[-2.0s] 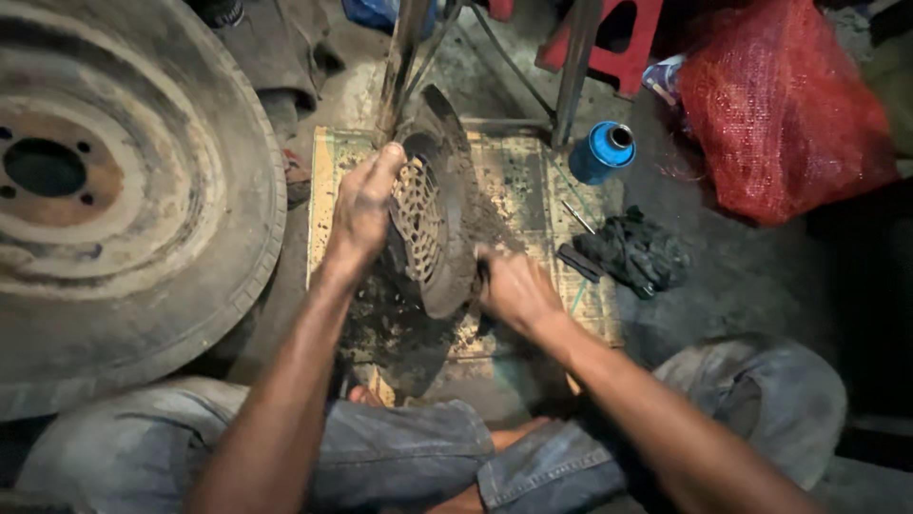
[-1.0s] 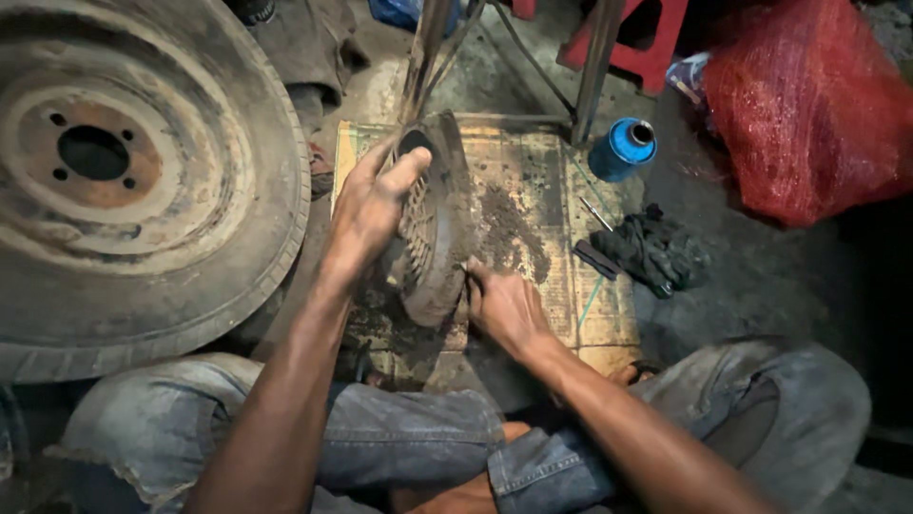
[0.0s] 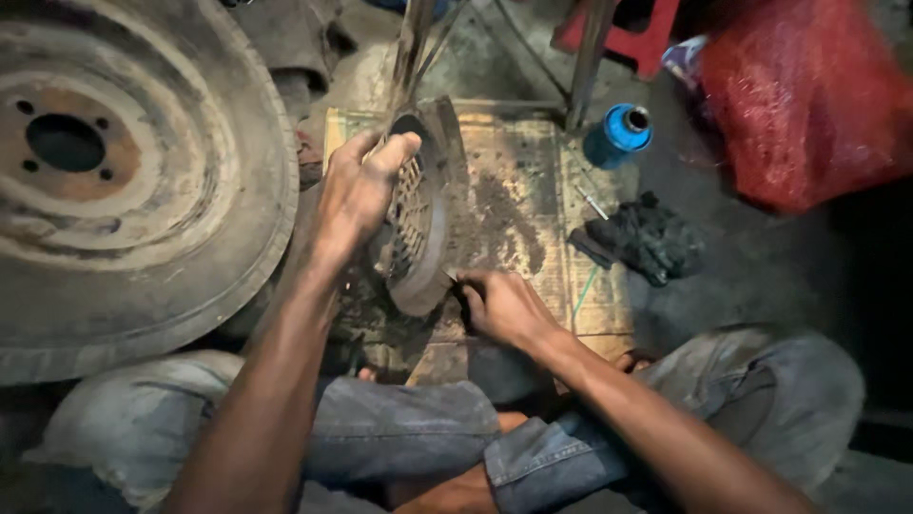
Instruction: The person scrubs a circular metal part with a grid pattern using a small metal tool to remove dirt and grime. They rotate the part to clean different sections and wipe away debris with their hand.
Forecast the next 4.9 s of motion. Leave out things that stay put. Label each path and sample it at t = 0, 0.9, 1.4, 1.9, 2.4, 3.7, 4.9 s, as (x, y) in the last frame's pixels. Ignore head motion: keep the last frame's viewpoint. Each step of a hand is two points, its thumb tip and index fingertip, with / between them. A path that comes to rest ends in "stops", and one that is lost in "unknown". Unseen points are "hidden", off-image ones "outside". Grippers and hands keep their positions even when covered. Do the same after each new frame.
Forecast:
round metal grille cover: (424, 211) (425, 216) (427, 216) (419, 217) (422, 213) (414, 213) (410, 188)
small metal scraper blade: (455, 277) (459, 248) (452, 284) (455, 261) (451, 281) hidden (451, 303)
left hand: (408, 141)/(394, 134) (419, 162)/(397, 134) (421, 161)/(399, 131) (412, 167)/(392, 133) (413, 173)/(396, 138) (390, 166)/(396, 143) (363, 154)/(363, 106)
right hand: (467, 288)/(459, 272) (486, 264)/(474, 249) (470, 291)/(458, 276) (472, 274)/(461, 257) (469, 283)/(459, 276) (453, 316)/(457, 316) (468, 309)/(477, 309)

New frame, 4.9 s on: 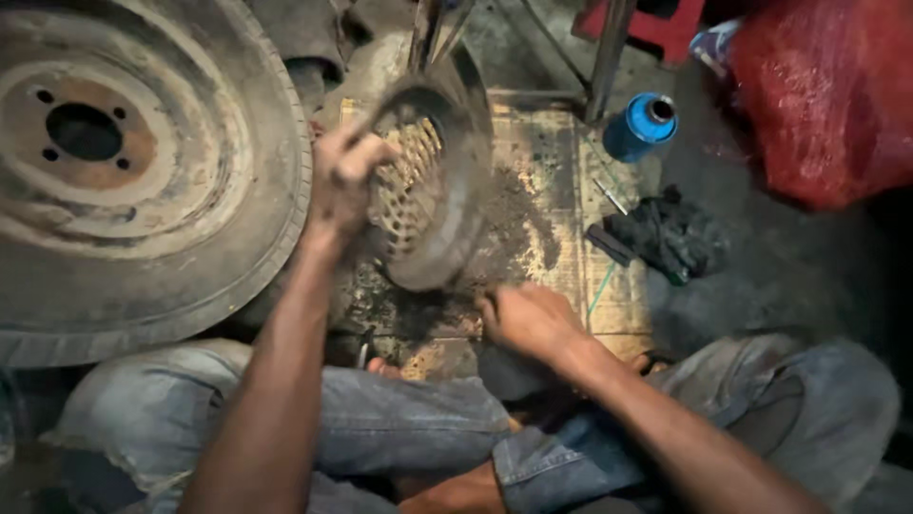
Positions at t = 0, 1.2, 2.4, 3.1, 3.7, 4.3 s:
round metal grille cover: (425, 178) (384, 112) (357, 129) (317, 114) (313, 134) (311, 129)
small metal scraper blade: (465, 296) (414, 240) (457, 231) (508, 222) (461, 152) (475, 174)
left hand: (379, 143)/(381, 96) (392, 177)/(374, 56) (349, 144)/(324, 52) (306, 122)/(279, 38) (308, 122)/(261, 38) (286, 114)/(258, 39)
right hand: (481, 303)/(491, 303) (442, 266)/(426, 224) (489, 252)/(495, 247) (513, 247)/(508, 237) (472, 176)/(471, 170) (487, 202)/(481, 191)

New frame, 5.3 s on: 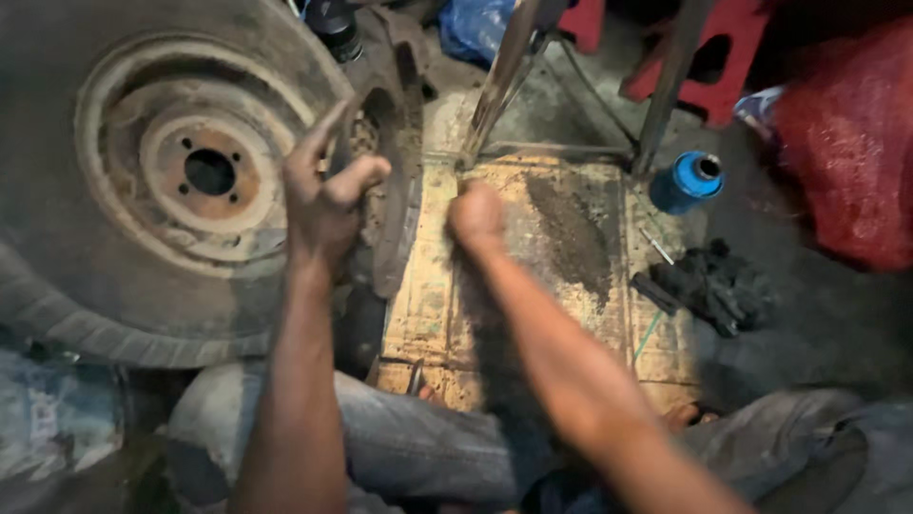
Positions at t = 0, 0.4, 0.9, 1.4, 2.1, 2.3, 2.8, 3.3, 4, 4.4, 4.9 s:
round metal grille cover: (385, 178) (406, 194) (416, 205) (433, 235) (438, 247) (438, 241) (456, 218) (464, 217) (457, 220) (452, 212) (439, 224)
small metal scraper blade: (461, 181) (457, 238) (514, 344) (558, 228) (537, 251) (500, 307) (485, 304) (489, 292) (500, 278) (484, 308) (521, 283)
left hand: (377, 160)/(349, 94) (389, 165)/(382, 105) (385, 170)/(395, 127) (402, 187)/(419, 177) (413, 184)/(425, 191) (415, 170)/(430, 183) (422, 195)/(443, 154) (436, 217)/(445, 150) (424, 210)/(439, 159) (407, 193)/(425, 168) (378, 183)/(405, 183)
right hand: (450, 198)/(456, 197) (479, 255)/(475, 248) (556, 339)/(554, 333) (594, 238)/(584, 233) (554, 270)/(556, 255) (507, 319)/(504, 299) (501, 320)/(498, 308) (500, 313)/(500, 309) (523, 287)/(518, 284) (506, 315)/(500, 302) (526, 303)/(532, 296)

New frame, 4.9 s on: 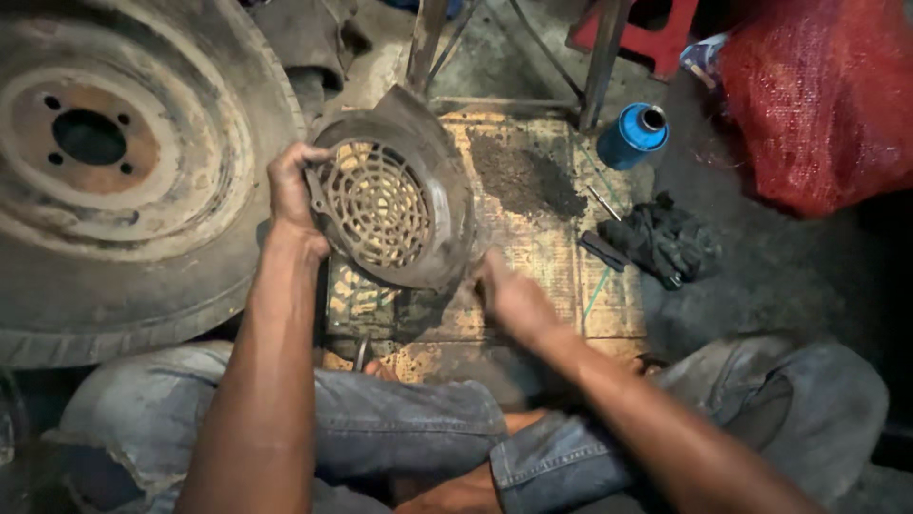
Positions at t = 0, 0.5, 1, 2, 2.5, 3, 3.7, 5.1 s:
round metal grille cover: (388, 196) (393, 200) (390, 192) (420, 183) (420, 185) (421, 178) stops
small metal scraper blade: (478, 254) (482, 253) (474, 257) (439, 277) (473, 235) (436, 272) (471, 244) (427, 269)
left hand: (316, 153)/(347, 152) (318, 152)/(338, 146) (310, 155)/(322, 153) (376, 202)/(390, 117) (379, 201)/(394, 117) (381, 197)/(394, 112) (388, 209)/(399, 121) (390, 194)/(403, 114)
right hand: (483, 274)/(489, 267) (481, 283)/(486, 264) (481, 273)/(487, 271) (464, 300)/(464, 270) (485, 252)/(492, 239) (461, 318)/(455, 287) (490, 259)/(494, 255) (449, 297)/(439, 272)

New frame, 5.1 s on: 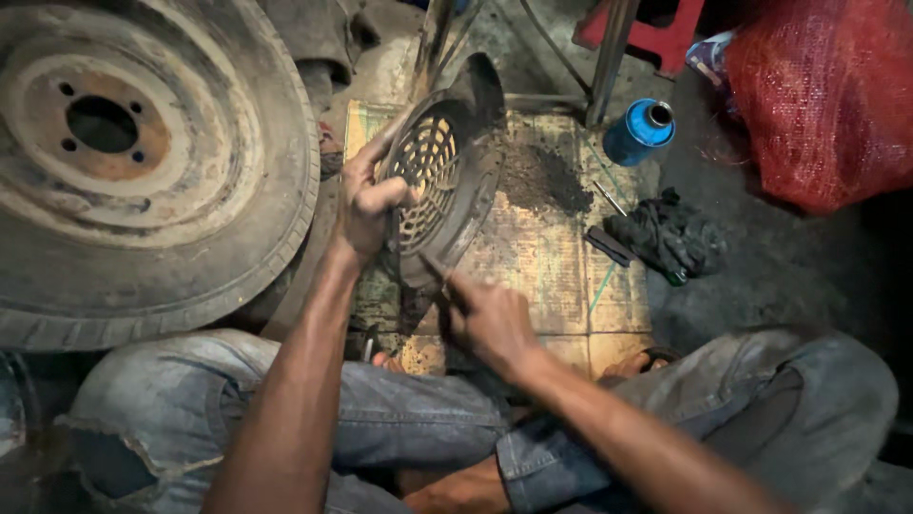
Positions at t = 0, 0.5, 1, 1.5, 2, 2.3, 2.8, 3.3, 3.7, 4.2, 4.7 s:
round metal grille cover: (438, 176) (417, 192) (402, 194) (403, 195) (421, 188) (415, 197) (413, 192) (413, 198) (427, 197) (409, 235) (417, 225)
small metal scraper blade: (435, 267) (451, 240) (446, 241) (435, 286) (444, 265) (460, 254) (454, 254) (450, 271) (462, 254) (468, 262) (457, 284)
left hand: (401, 192)/(414, 110) (385, 157)/(397, 134) (363, 149)/(369, 145) (366, 165)/(381, 134) (388, 169)/(395, 118) (382, 157)/(390, 141) (380, 163)/(394, 129) (374, 165)/(386, 138) (403, 176)/(387, 109) (398, 132)/(406, 141) (384, 136)/(409, 153)
right hand: (457, 296)/(446, 271) (457, 264)/(454, 253) (465, 254)/(464, 247) (449, 288)/(452, 290) (464, 266)/(466, 263) (466, 260)/(468, 260) (459, 269)/(459, 269) (466, 274)/(466, 270) (479, 271)/(475, 266) (484, 273)/(482, 262) (470, 304)/(471, 292)

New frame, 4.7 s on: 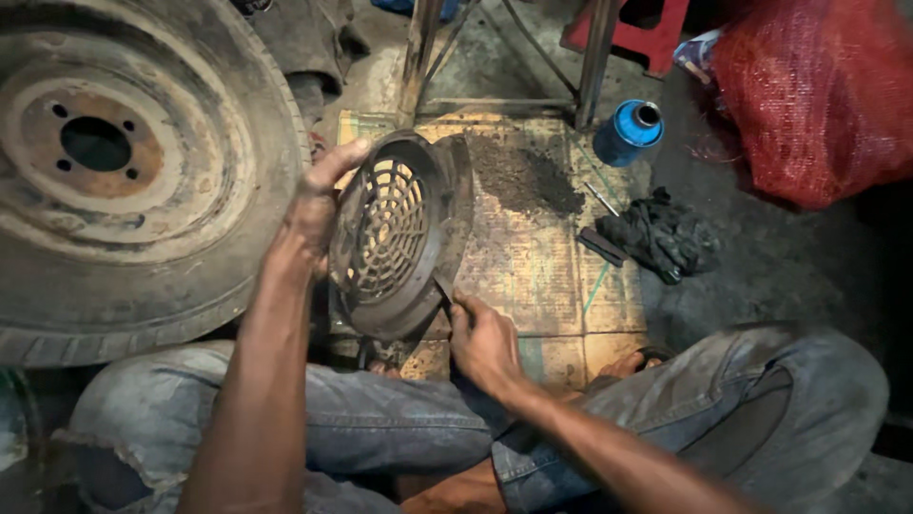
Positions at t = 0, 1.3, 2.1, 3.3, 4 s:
round metal grille cover: (397, 233) (397, 237) (395, 243) (408, 239) (412, 244)
small metal scraper blade: (444, 290) (453, 288) (454, 242) (463, 283) (464, 261)
left hand: (360, 147)/(388, 163) (358, 152)/(373, 165) (362, 160)/(381, 175) (386, 162)/(398, 173) (390, 164)/(408, 165)
right hand: (457, 309)/(458, 297) (460, 282)/(466, 281) (465, 259)/(468, 262) (474, 294)/(469, 284) (489, 282)/(478, 270)

